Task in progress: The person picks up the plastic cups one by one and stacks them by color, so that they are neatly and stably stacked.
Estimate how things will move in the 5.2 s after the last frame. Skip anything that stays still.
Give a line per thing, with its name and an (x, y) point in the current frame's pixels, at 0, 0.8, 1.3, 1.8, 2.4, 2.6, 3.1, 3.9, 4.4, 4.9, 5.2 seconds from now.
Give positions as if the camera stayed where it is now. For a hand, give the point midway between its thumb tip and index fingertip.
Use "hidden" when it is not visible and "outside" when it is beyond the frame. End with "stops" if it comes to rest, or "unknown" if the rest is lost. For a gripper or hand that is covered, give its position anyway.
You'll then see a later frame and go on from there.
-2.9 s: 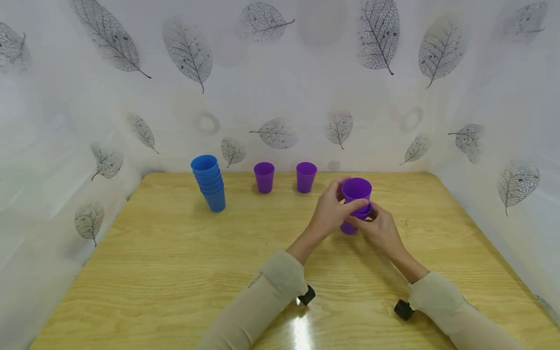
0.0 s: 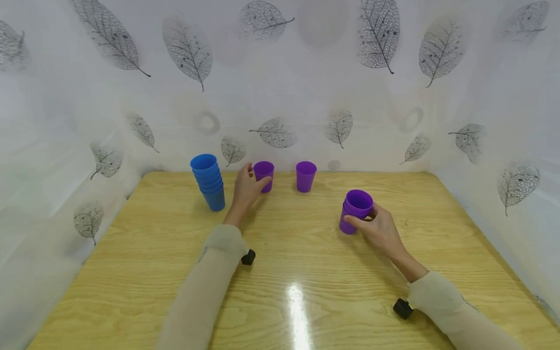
purple plastic cup: (264, 176) (264, 176) (265, 181) (274, 187) (290, 187) (298, 187) (318, 186) (350, 178) (362, 182) (363, 187) (361, 198)
left hand: (258, 169) (262, 168) (265, 171) (275, 176) (294, 179) (302, 179) (323, 178) (352, 166) (366, 175) stops

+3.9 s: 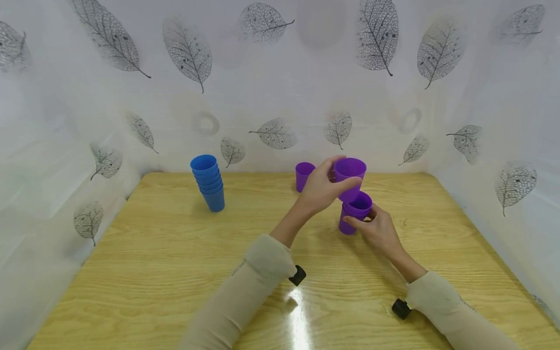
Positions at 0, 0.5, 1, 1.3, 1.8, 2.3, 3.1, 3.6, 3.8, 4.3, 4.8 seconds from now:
purple plastic cup: (349, 179) (362, 183) (362, 188) (361, 199) stops
left hand: (352, 167) (365, 176) (366, 181) (364, 179) (350, 173) (327, 166) (296, 167) (297, 170) (300, 171) (306, 172) (304, 170)

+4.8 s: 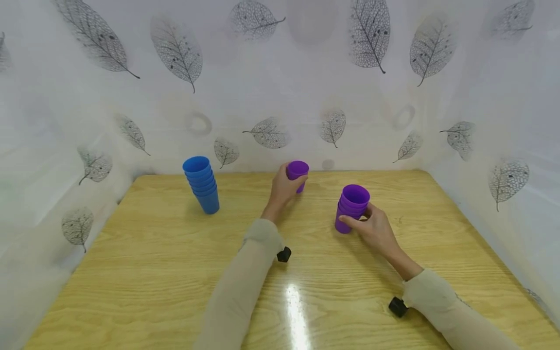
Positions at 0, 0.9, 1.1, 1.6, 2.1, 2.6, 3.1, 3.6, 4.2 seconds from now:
purple plastic cup: (297, 176) (274, 182) (272, 183) (282, 189) (304, 194) (333, 191) (356, 189) (358, 177) (358, 180)
left hand: (299, 170) (275, 173) (274, 174) (284, 180) (308, 187) (338, 183) (362, 178) (361, 168) (362, 174)

